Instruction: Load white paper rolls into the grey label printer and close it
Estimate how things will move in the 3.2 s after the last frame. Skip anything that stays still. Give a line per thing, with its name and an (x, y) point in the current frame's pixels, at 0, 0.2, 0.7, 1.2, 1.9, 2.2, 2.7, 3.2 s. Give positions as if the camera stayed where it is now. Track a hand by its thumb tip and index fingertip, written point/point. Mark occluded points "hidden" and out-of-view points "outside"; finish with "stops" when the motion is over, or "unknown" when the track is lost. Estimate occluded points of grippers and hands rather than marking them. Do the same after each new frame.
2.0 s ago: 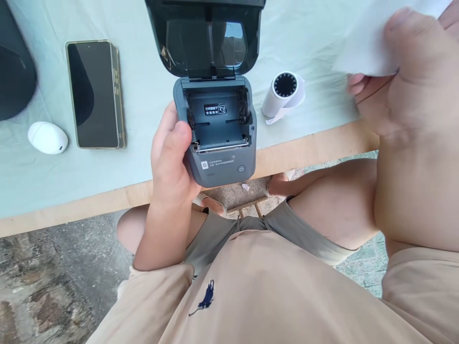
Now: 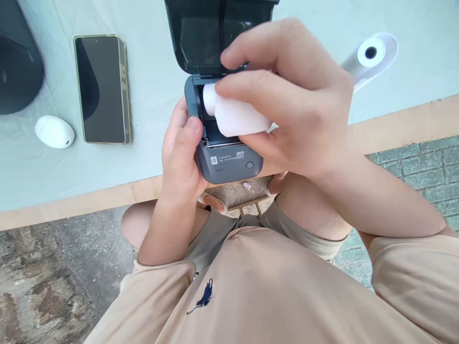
grey label printer: hidden (222, 135) (224, 137) (224, 134) (223, 135) (220, 132) (225, 128) (230, 129)
thin white paper roll with black end cap: (235, 107) (220, 112) (215, 104) (227, 104) (220, 120) (220, 133) (228, 134) (236, 141)
right hand: (229, 100)/(215, 100) (227, 93)/(224, 105) (217, 120)/(230, 100) (231, 97)/(234, 100) (224, 116)/(233, 117) (234, 161)/(234, 150) (242, 152)/(238, 124) (283, 78)/outside

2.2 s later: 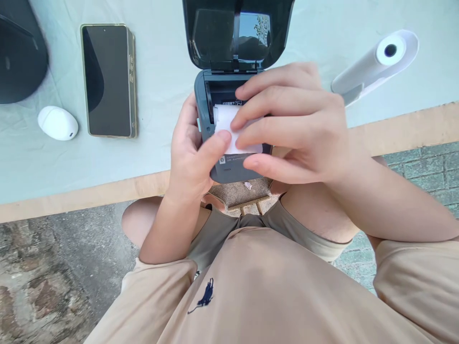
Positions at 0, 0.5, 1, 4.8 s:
grey label printer: (231, 127) (236, 123) (242, 123) (246, 131)
thin white paper roll with black end cap: (235, 126) (241, 128) (248, 135) (257, 169)
left hand: (213, 129)/(220, 96) (229, 144)/(220, 92) (253, 152)/(232, 76) unknown
right hand: (247, 157)/(245, 146) (254, 148)/(251, 119) (306, 69)/outside (256, 135)/(229, 95)

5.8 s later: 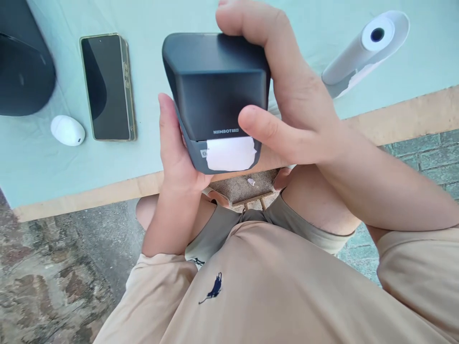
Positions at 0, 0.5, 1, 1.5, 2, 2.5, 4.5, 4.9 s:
grey label printer: (219, 103) (232, 101) (240, 105) (239, 109) (235, 111) (225, 114) stops
thick white paper roll with small core: (360, 54) (360, 54) (360, 54) (360, 54) (360, 54) (360, 54) (360, 54) (353, 61)
thin white paper roll with black end cap: (230, 153) (237, 141) (242, 117) (236, 133) (236, 137) (230, 119) (440, 31) (440, 31)
left hand: (145, 78)/(231, 82) (172, 76)/(227, 67) (191, 74)/(256, 76) (182, 80)/(234, 82) (171, 102)/(220, 114) (165, 110)/(219, 116) (162, 107)/(215, 121) (163, 106)/(219, 122)
right hand: (244, 106)/(216, 18) (246, 140)/(224, 26) (251, 146)/(234, 29) (256, 145)/(233, 43) (270, 70)/(216, 38) unknown

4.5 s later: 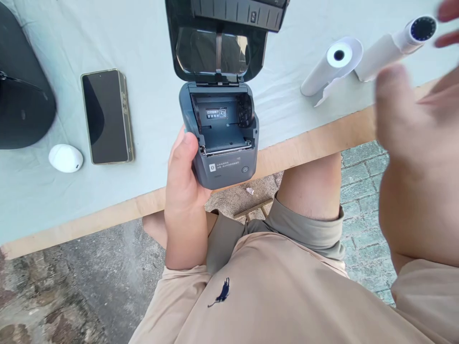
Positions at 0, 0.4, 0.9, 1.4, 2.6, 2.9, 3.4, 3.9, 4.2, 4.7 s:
grey label printer: (220, 129) (220, 128) (219, 131) (218, 135) (214, 127) (216, 127) (215, 135) (214, 137) (214, 138) (215, 132)
thick white paper roll with small core: (327, 70) (325, 76) (249, 99) (226, 122) (227, 146) (229, 160) (226, 174) (225, 173) (224, 175) (224, 138)
left hand: (162, 129)/(211, 137) (162, 128)/(214, 138) (156, 129)/(213, 130) (153, 131)/(211, 130) (218, 167)/(200, 115) (227, 162)/(196, 108) (189, 144)/(200, 114) (158, 121)/(203, 117) (159, 118)/(199, 120) (189, 127)/(210, 120)
right hand: (376, 64)/outside (304, 94)/(319, 29) (260, 129)/(230, 61) (233, 117)/(221, 119) (255, 33)/outside (233, 135)/(232, 113) (221, 147)/(213, 82) (226, 135)/(214, 81) (225, 159)/(210, 77) (247, 50)/(294, 65)

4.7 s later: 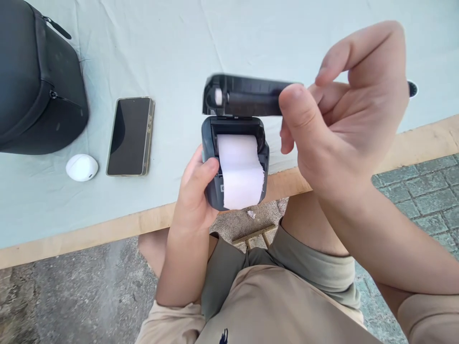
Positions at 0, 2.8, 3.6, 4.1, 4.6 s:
thick white paper roll with small core: (240, 161) hidden hidden (310, 119) (310, 119)
thin white paper roll with black end cap: (412, 90) hidden (237, 145) (233, 160) (239, 163)
left hand: (212, 148)/(229, 144) (199, 143)/(227, 143) (206, 140)/(232, 142) (222, 155)/(220, 141) (238, 174)/(214, 132)

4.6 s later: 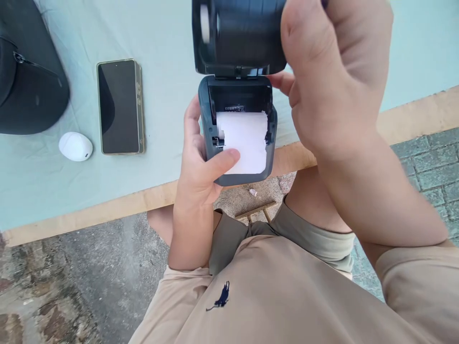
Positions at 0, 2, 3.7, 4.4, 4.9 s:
thick white paper roll with small core: (326, 77) (326, 77) (326, 77) (366, 57) (277, 108)
thin white paper roll with black end cap: (241, 136) (237, 128) (395, 46) stops
left hand: (241, 147)/(212, 98) (168, 117)/(228, 123) (167, 113)/(241, 100) (166, 114)/(237, 103) (211, 112)/(233, 108)

